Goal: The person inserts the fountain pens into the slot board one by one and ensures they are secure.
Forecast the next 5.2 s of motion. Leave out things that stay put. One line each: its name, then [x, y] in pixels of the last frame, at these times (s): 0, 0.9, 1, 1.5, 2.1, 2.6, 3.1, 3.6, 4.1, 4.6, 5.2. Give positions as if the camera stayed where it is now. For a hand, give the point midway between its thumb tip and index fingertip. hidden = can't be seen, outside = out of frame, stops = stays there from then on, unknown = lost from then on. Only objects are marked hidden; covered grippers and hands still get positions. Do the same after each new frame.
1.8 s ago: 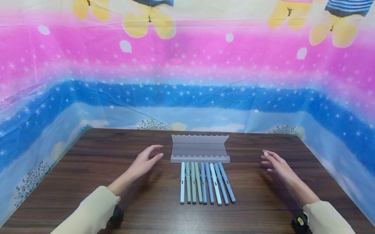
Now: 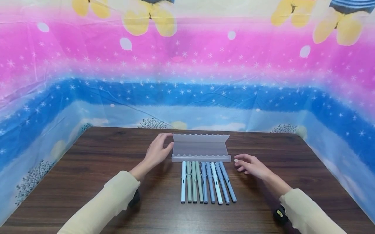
blue fountain pen: [227, 182] [227, 182] [227, 182] [228, 182] [230, 182] [235, 182] [236, 181] [233, 174] [231, 165] [231, 155] [230, 145]
right hand: [230, 157] [224, 163] [223, 163] [217, 163] [217, 164] [217, 166] [218, 163] [219, 155] [220, 147] [223, 138] [224, 130]

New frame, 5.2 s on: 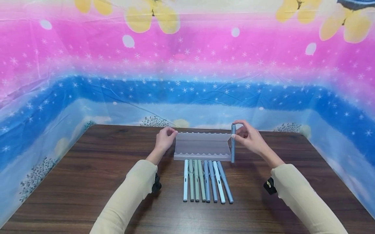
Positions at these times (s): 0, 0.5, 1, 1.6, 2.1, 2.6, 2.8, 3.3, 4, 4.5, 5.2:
blue fountain pen: [233, 144] [231, 138] [231, 137] [230, 138] stops

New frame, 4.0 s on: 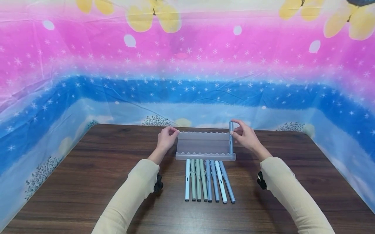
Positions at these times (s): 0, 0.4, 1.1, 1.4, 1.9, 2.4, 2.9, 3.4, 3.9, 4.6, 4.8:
blue fountain pen: [227, 181] [227, 181] [227, 181] [227, 181] [227, 181] [227, 181] [227, 181] [227, 182] [227, 182] [234, 185] [234, 184]
right hand: [225, 126] [226, 125] [231, 131] [232, 134] [232, 142] [225, 151] [219, 159] [216, 162] [217, 163] [219, 166] [219, 166]

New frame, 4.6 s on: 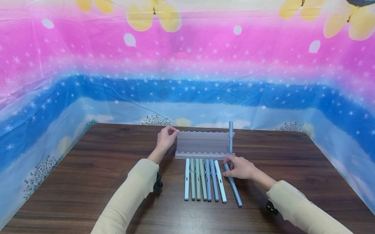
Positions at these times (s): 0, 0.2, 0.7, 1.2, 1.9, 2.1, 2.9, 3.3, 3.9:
blue fountain pen: [233, 185] [233, 184] [235, 183] [235, 181] [233, 173] [232, 169] [233, 157] [232, 150] [232, 141]
right hand: [219, 166] [219, 165] [221, 163] [221, 159] [221, 151] [221, 147] [225, 137] [226, 131] [227, 123]

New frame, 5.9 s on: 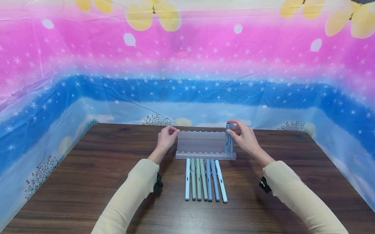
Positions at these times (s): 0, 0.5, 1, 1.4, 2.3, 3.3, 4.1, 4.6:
right hand: [222, 125] [222, 127] [221, 127] [221, 126] [223, 125] [221, 141] [219, 153] [216, 159]

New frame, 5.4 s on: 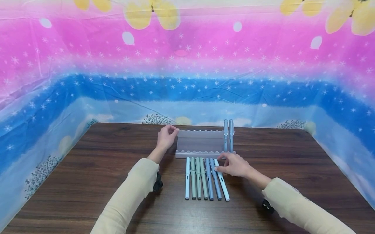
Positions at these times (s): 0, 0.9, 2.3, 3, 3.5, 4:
pale mint fountain pen: [221, 179] [227, 180] [230, 174] [228, 167] [227, 161] [226, 155]
right hand: [212, 161] [213, 162] [216, 155] [217, 147] [218, 141] [218, 137]

